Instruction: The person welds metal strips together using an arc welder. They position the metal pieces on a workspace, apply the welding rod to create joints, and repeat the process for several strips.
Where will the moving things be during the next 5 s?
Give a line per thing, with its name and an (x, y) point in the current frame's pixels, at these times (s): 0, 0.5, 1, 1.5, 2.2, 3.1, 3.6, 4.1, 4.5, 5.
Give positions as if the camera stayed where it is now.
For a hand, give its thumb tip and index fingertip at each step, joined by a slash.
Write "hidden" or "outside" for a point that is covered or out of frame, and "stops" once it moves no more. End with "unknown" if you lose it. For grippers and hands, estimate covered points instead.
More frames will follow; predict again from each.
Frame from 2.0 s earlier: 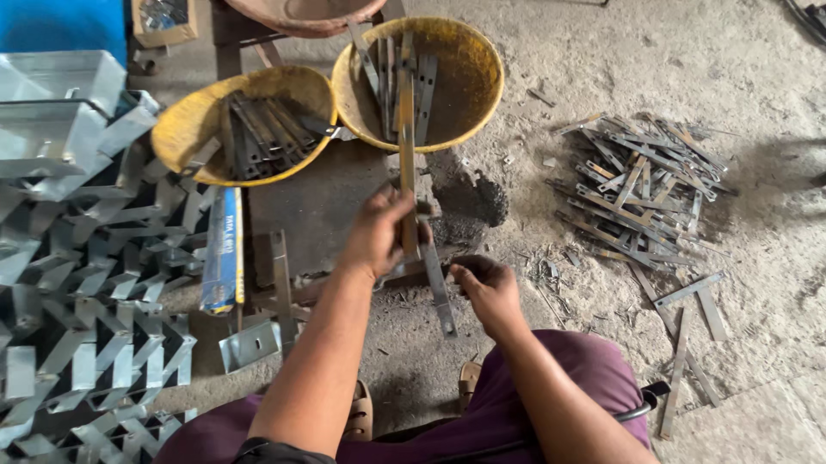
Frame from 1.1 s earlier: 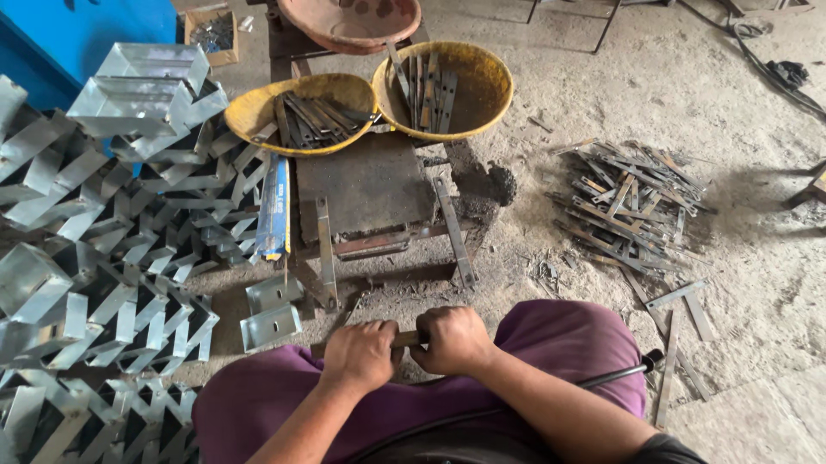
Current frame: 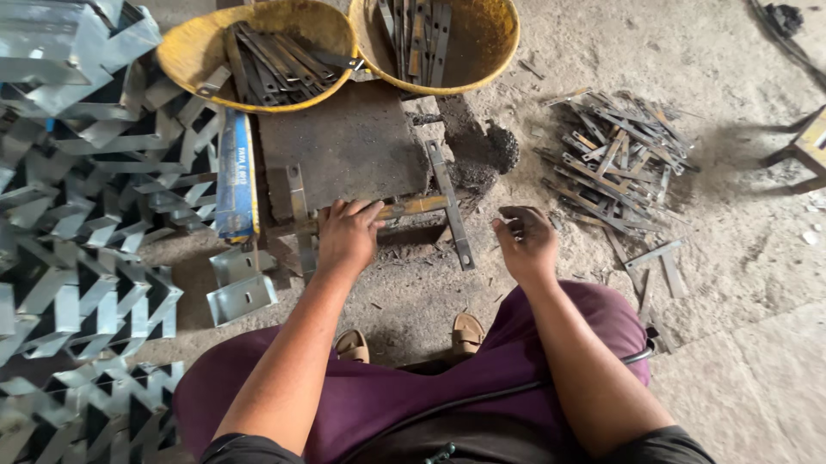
left hand: (377, 223)/(379, 205) (374, 223)/(377, 205) (386, 217)/(386, 202) (337, 227)/(344, 192) (327, 228)/(338, 192) (332, 234)/(335, 193) (328, 231)/(333, 193) (392, 246)/(388, 205) (389, 253)/(392, 211) (391, 248)/(388, 202)
right hand: (496, 223)/(500, 215) (490, 220)/(493, 214) (495, 223)/(501, 215) (461, 216)/(463, 189) (432, 216)/(421, 182) (434, 212)/(421, 183) (436, 214)/(420, 184) (588, 233)/(614, 214) (646, 328)/(625, 345) (720, 259)/(745, 240)

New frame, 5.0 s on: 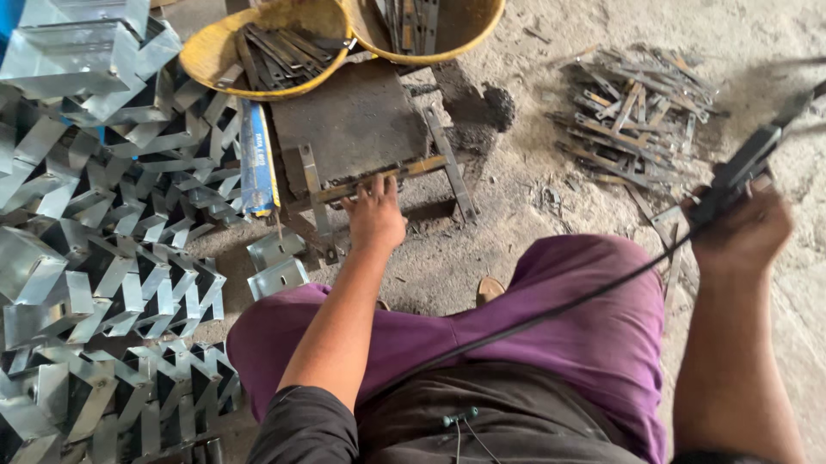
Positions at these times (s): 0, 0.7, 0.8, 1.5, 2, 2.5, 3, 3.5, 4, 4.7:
rusty orange metal strip: (379, 179) (369, 174) (368, 175) (371, 171) (370, 172) (369, 171) (373, 171) (372, 172) (373, 167) (378, 163)
black welding electrode holder: (736, 174) (547, 218) (546, 218) (550, 213) (550, 211) (553, 211) (556, 209) (557, 209) (561, 206) (405, 260)
right hand: (725, 191)/(753, 169) (518, 246)/(561, 200) (517, 245)/(560, 199) (519, 241)/(556, 199) (519, 242)/(556, 197) (523, 241)/(557, 200) (527, 239)/(556, 200) (526, 238)/(559, 200) (530, 235)/(561, 198) (409, 297)/(403, 244)

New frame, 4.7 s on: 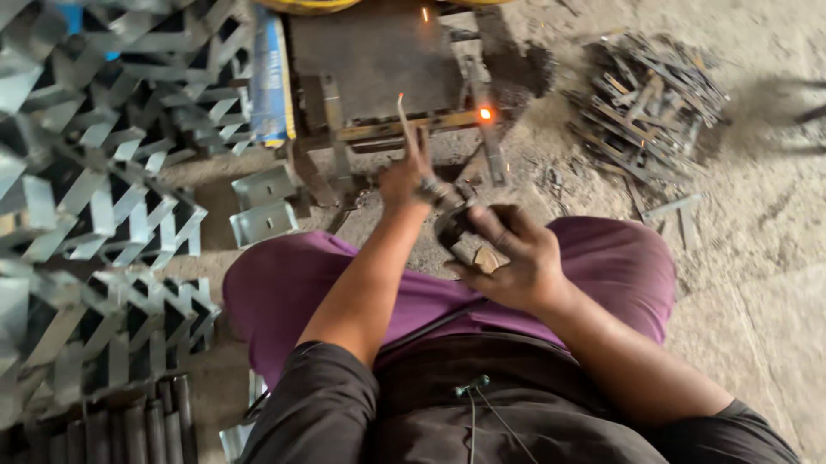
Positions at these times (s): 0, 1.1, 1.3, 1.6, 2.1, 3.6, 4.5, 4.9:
rusty orange metal strip: (413, 125) (411, 129) (413, 129) (414, 126) (414, 128) (416, 128) (390, 143) (384, 148)
black welding electrode holder: (465, 226) (338, 250) (335, 254) (333, 254) (338, 252) (343, 247) (570, 179) (569, 182)
left hand: (421, 173)/(422, 123) (432, 170)/(429, 128) (432, 169)/(428, 126) (433, 172)/(429, 125) (432, 171)/(431, 125) (429, 169)/(426, 126) (405, 166)/(405, 140) (395, 144)/(394, 146)
right hand: (455, 265)/(475, 207) (365, 284)/(326, 247) (367, 286)/(321, 249) (366, 287)/(319, 249) (372, 287)/(327, 247) (369, 282)/(333, 238) (603, 154)/(584, 161) (580, 163)/(573, 165)

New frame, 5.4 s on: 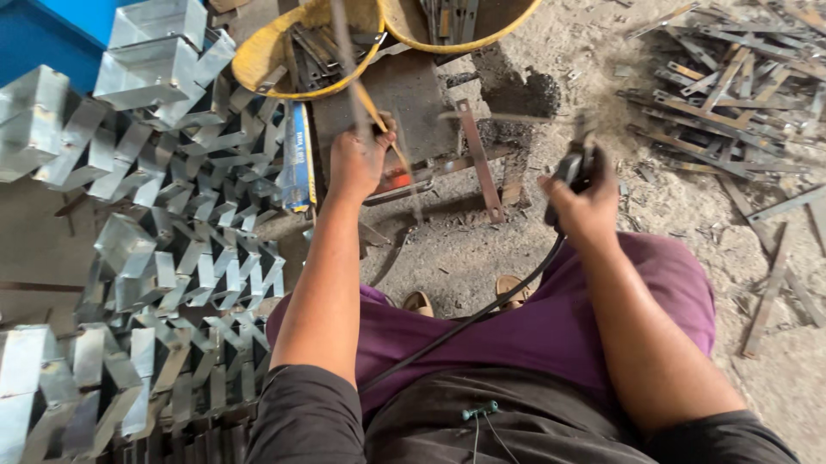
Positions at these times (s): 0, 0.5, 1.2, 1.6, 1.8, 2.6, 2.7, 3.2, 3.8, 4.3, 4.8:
rusty orange metal strip: (377, 120) (362, 123) (362, 116) (358, 115) (359, 117) (358, 119) (358, 119) (359, 132) (339, 142) (356, 126) (362, 113)
gray metal strip with holes: (348, 64) (309, 101) (320, 98) (316, 98) (314, 97) (312, 101) (311, 101) (306, 112) (256, 148) (296, 96) (314, 88)
gray metal strip with holes: (408, 174) (428, 164) (424, 168) (422, 168) (421, 168) (422, 168) (422, 168) (417, 164) (425, 146) (417, 159) (420, 161)
black welding electrode holder: (573, 170) (513, 191) (512, 195) (511, 193) (512, 192) (514, 191) (514, 192) (556, 166) (563, 165) (509, 188) (510, 185)
left hand: (391, 135)/(391, 124) (381, 131)/(378, 122) (384, 131)/(380, 118) (381, 130)/(377, 117) (380, 129)/(376, 120) (380, 129)/(375, 119) (379, 130)/(374, 119) (373, 136)/(369, 129) (357, 146)/(377, 139) (379, 134)/(375, 140) (388, 132)/(390, 132)
right hand: (546, 178)/(580, 147) (496, 221)/(522, 161) (494, 221)/(519, 166) (492, 223)/(515, 166) (494, 226)/(518, 166) (497, 222)/(514, 171) (495, 221)/(515, 170) (523, 178)/(558, 148) (536, 173)/(565, 152) (484, 212)/(514, 167) (483, 207)/(511, 166)

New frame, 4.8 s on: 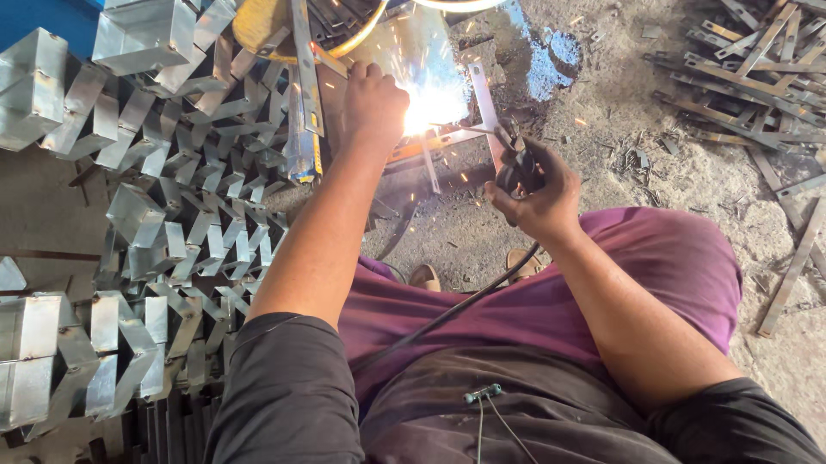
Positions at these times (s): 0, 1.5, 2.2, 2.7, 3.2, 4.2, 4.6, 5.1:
rusty orange metal strip: (361, 85) (359, 80) (359, 79) (346, 118) (682, 31) outside stops
gray metal strip with holes: (306, 58) (301, 57) (298, 53) (266, 108) outside hidden hidden hidden
gray metal strip with holes: (423, 137) (424, 135) (423, 133) (444, 141) (797, 144) hidden hidden hidden
black welding electrode holder: (518, 164) (519, 163) (525, 159) (821, 225) hidden hidden hidden hidden
left hand: (390, 105)/(391, 105) (392, 97)/(389, 99) (389, 95)/(385, 100) (386, 134)/(394, 120) outside (495, 207)/(495, 191) (505, 206)/(508, 188) (494, 199)/(499, 179)
right hand: (489, 187)/(519, 142) (494, 186)/(521, 145) (499, 168)/(536, 127) outside (692, 322)/(659, 315) (635, 115)/(651, 105) (413, 81)/(426, 68) (378, 9)/outside

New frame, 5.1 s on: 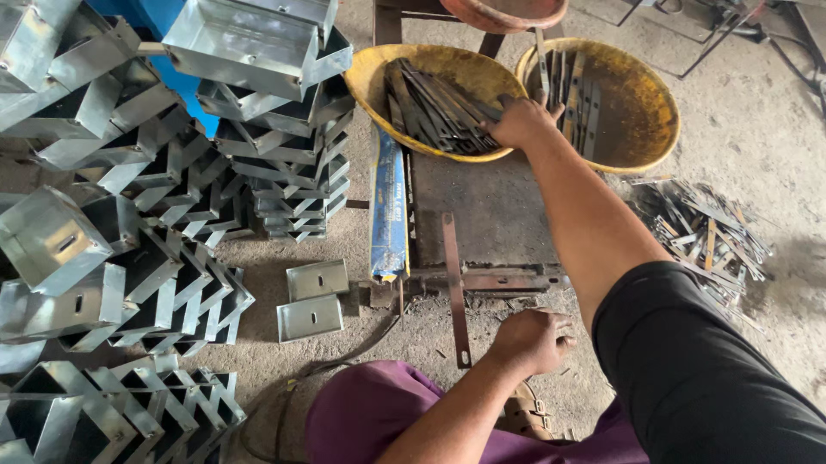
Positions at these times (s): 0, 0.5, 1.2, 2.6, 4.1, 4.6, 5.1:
rusty brown metal strip with holes: hidden hidden (517, 126) (447, 276) (437, 280) (437, 284) (437, 272)
dark gray metal strip with holes: hidden (510, 117) (530, 135) (594, 288) (588, 276) stops
left hand: (574, 341)/(569, 319) (571, 347)/(565, 322) (570, 321)/(561, 320) (459, 305)/(439, 281) (438, 283)/(418, 270) (435, 284)/(418, 271) (427, 273)/(410, 260)
right hand: (482, 125)/(500, 99) (490, 128)/(519, 106) (553, 163)/(562, 157) (592, 344)/(589, 319) (583, 303)/(591, 282) (577, 307)/(585, 285) (607, 302)/(605, 303)

